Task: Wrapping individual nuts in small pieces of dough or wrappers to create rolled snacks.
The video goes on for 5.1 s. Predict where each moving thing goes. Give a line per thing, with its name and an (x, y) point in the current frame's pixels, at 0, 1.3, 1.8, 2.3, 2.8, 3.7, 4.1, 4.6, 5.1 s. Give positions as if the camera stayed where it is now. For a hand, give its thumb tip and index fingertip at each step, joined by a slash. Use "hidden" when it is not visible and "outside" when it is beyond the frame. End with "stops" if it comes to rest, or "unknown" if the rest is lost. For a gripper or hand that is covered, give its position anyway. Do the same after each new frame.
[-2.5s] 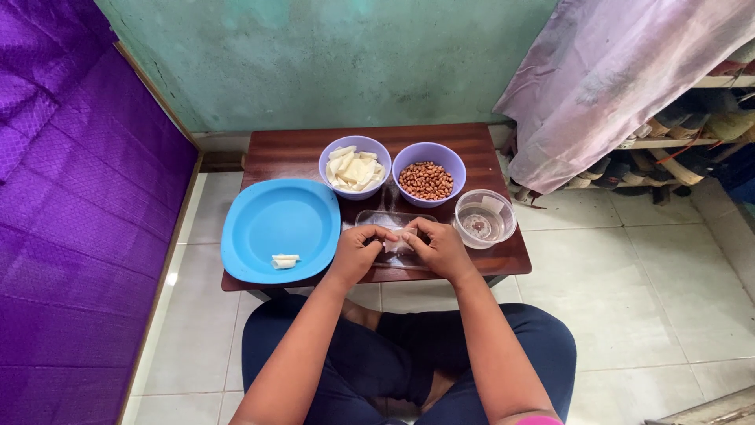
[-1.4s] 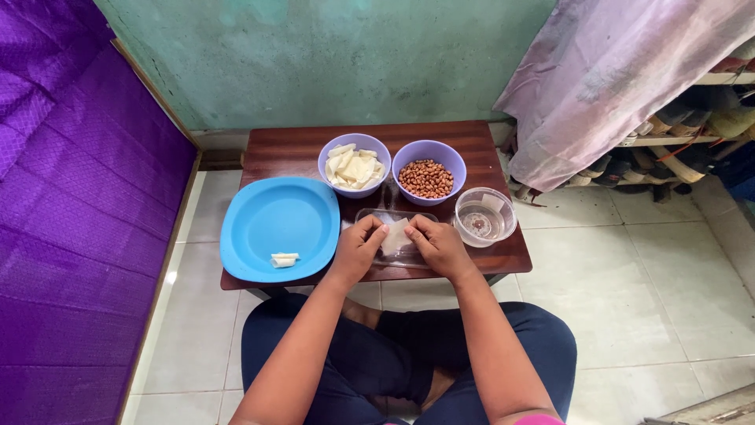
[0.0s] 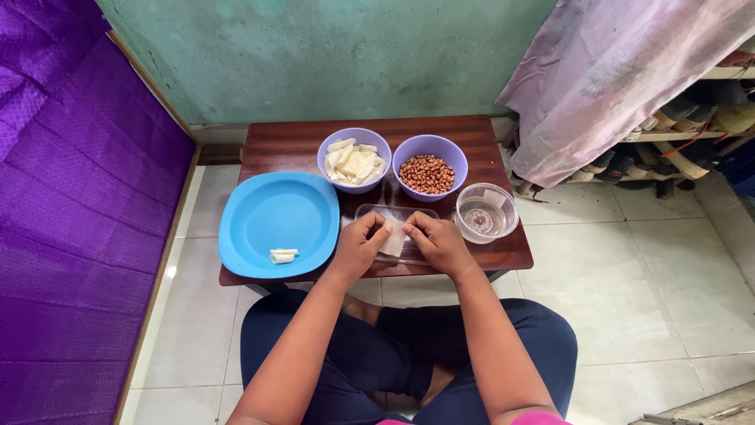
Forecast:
left hand: (391, 227)/(389, 236) (394, 233)/(391, 239) (394, 229)/(392, 235) (400, 235)/(390, 239) (404, 246)/(394, 246) (398, 235)/(394, 243) (401, 240)/(397, 242) (402, 240)/(400, 241) (393, 241)/(386, 246)
right hand: (405, 227)/(407, 235) (406, 229)/(407, 236) (401, 241)/(408, 243) (409, 229)/(409, 233) (406, 233)/(408, 236) (402, 247)/(409, 245) (401, 251)/(408, 248) (401, 253)/(407, 247) (405, 242)/(414, 245)

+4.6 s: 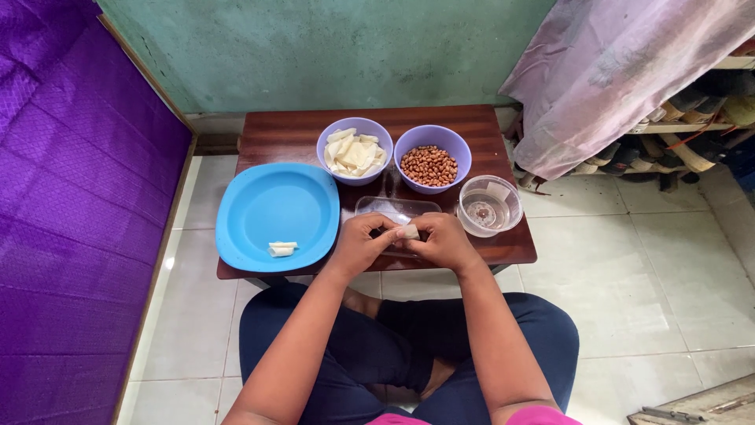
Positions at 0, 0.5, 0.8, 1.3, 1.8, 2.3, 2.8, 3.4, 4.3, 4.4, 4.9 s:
left hand: (404, 234)/(402, 235) (395, 235)/(388, 239) (395, 235)/(386, 241) (404, 230)/(390, 238) (396, 223)/(387, 238) (402, 226)/(392, 232) (392, 216)/(386, 235) (395, 218)/(391, 235) (395, 221)/(395, 229) stops
right hand: (403, 247)/(409, 241) (406, 235)/(416, 239) (407, 233)/(416, 237) (407, 231)/(415, 236) (407, 225)/(412, 234) stops

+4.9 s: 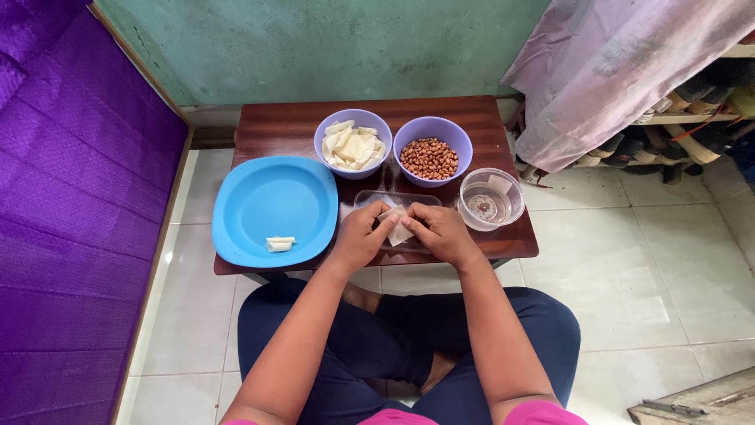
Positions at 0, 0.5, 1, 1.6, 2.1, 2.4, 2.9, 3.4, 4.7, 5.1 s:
left hand: (396, 217)/(395, 223) (397, 220)/(394, 222) (395, 221)/(390, 225) (397, 222)/(396, 199) (396, 215)/(392, 224) (406, 221)/(397, 209) (395, 222)/(391, 228) (392, 218)/(393, 218) (388, 227)/(386, 213) (390, 226)/(386, 212)
right hand: (404, 220)/(409, 229) (404, 220)/(411, 230) (400, 223)/(405, 227) (405, 219)/(408, 226) (403, 219)/(403, 221) (404, 220)/(406, 222) (402, 221)/(406, 219) (405, 235)/(407, 221) (406, 230)/(405, 216) (414, 224)/(412, 220)

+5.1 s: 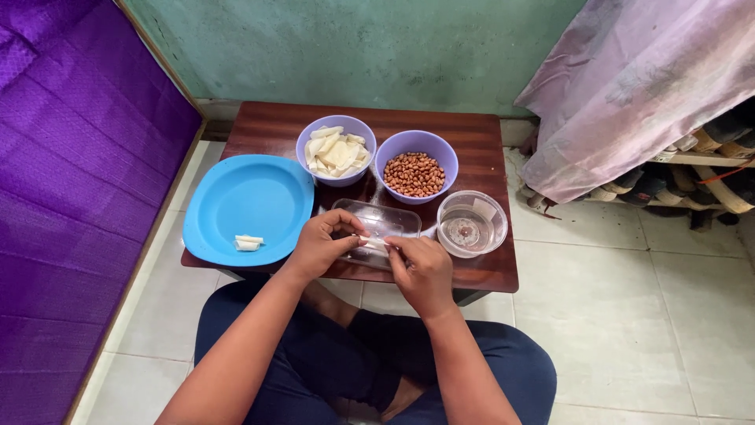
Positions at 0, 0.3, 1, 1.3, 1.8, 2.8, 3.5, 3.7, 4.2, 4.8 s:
left hand: (365, 245)/(364, 230) (361, 245)/(365, 235) (371, 253)/(372, 252) (370, 253)/(370, 252) (387, 179)/(397, 174) (379, 242)/(387, 239) (377, 242)/(385, 221) (377, 240)/(386, 221) (371, 236)/(381, 227) (372, 240)/(376, 232)
right hand: (388, 246)/(385, 241) (393, 246)/(386, 238) (381, 248)/(379, 232) (393, 251)/(388, 237) (420, 176)/(420, 178) (391, 241)/(389, 239) (385, 240)/(382, 233) (388, 240)/(386, 230) (387, 245)/(382, 242) (385, 246)/(383, 247)

